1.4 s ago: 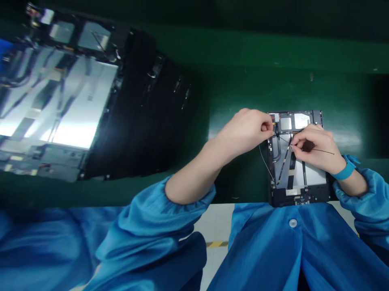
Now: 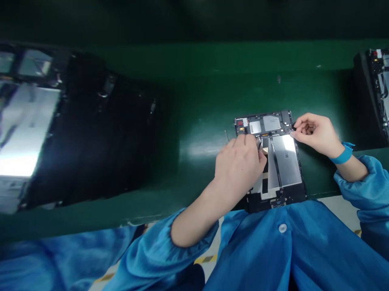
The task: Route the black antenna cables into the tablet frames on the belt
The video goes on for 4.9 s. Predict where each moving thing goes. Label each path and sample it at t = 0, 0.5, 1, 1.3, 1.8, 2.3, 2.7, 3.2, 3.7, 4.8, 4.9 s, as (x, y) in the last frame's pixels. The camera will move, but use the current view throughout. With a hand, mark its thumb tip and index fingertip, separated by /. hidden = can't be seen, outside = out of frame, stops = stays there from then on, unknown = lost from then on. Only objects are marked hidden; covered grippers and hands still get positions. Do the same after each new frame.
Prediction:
black antenna cable: (280, 132) (279, 134) (287, 132) (288, 132) (286, 127) (287, 127) (274, 133) hidden hidden hidden hidden
left hand: (255, 151)/(254, 149) (257, 148)/(256, 151) (279, 131)/(281, 135) (279, 130)/(282, 134) (281, 125)/(283, 128) (282, 125)/(283, 129) (230, 139)/(239, 130) (231, 178)/(239, 162) (251, 182)/(248, 159) (247, 168)/(237, 166) (247, 168)/(234, 166)
right hand: (289, 134)/(295, 129) (289, 134)/(295, 128) (290, 134)/(298, 127) (291, 134)/(300, 127) (284, 130)/(289, 121) (286, 132)/(291, 121) (296, 118)/(302, 110) (249, 177)/(247, 182) (245, 163)/(243, 167) (244, 154)/(242, 162) (244, 150)/(243, 158)

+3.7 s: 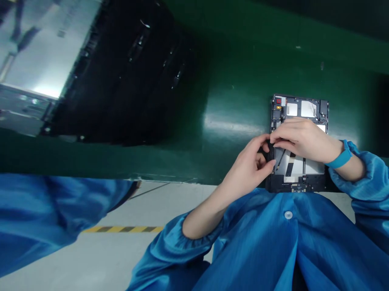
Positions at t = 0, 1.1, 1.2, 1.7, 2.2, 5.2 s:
open tablet frame: (299, 145) (296, 145) (296, 146) (296, 147) (297, 147) outside
left hand: (274, 162)/(273, 140) (273, 148)/(264, 144) (273, 148)/(261, 143) (270, 139)/(259, 136) (270, 127)/(259, 117) (289, 109)/(292, 102)
right hand: (274, 142)/(271, 146) (273, 133)/(270, 141) (274, 130)/(271, 137) (275, 123)/(271, 126) (281, 112)/(274, 107) outside

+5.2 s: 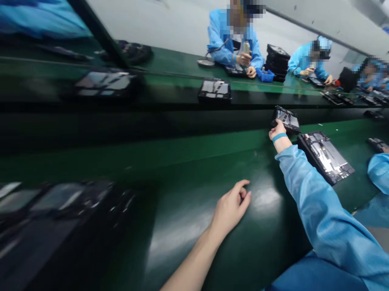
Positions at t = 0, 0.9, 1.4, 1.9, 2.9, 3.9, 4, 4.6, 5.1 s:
open tablet frame: (40, 234) (268, 226) stops
left hand: (248, 193)/(249, 185) (244, 235)/(242, 224) (249, 224)/(253, 224) (247, 224)/(244, 223) (240, 214)/(243, 216) (242, 211)/(245, 213) (241, 212)/(243, 213) (236, 220)/(233, 214) (238, 223)/(230, 216)
right hand: (256, 116)/(259, 114) (279, 213)/(271, 212) (259, 187)/(251, 185) (258, 189)/(250, 189) (251, 192)/(249, 192) (252, 195)/(243, 196) (251, 197)/(243, 198) (253, 200)/(244, 204) (252, 202)/(244, 207)

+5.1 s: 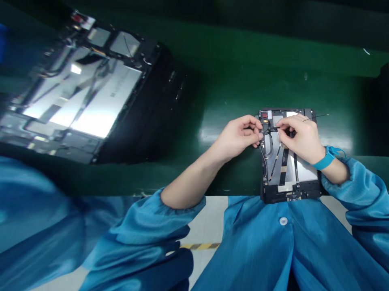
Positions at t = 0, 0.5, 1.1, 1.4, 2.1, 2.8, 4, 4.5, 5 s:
black antenna cable: (292, 125) (294, 127) (292, 129) (293, 128) (298, 131) (306, 130) (309, 123) stops
left hand: (265, 139)/(260, 130) (263, 135)/(261, 133) (264, 127)/(264, 134) (264, 126)/(264, 132) (277, 143)/(279, 141) (294, 133)/(297, 126) (304, 121)/(305, 126) (302, 122)/(303, 126) (301, 120)/(304, 118)
right hand: (283, 129)/(274, 129) (286, 131)/(279, 133) (287, 136)/(279, 137) (305, 124)/(303, 121) (309, 136)/(304, 135) (314, 131)/(315, 127) (310, 123)/(317, 119) (307, 128)/(315, 121) (309, 128)/(315, 121)

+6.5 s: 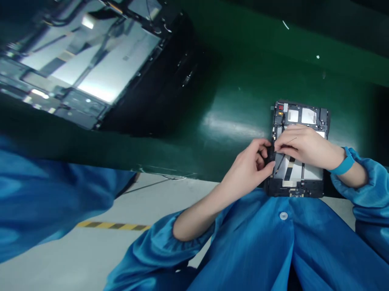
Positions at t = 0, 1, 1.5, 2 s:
left hand: (273, 162)/(272, 147) (273, 151)/(263, 148) (271, 148)/(263, 143) (271, 144)/(265, 133)
right hand: (278, 149)/(276, 154) (275, 140)/(269, 146) (275, 130)/(269, 135) (276, 126)/(271, 129)

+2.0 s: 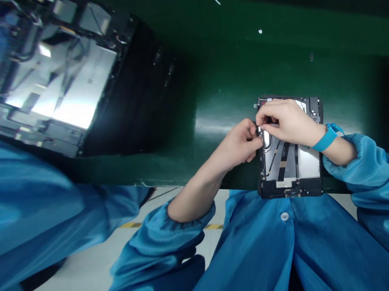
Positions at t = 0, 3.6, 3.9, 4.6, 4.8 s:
open tablet frame: (52, 81) (52, 81) (52, 81) (259, 143) (286, 151)

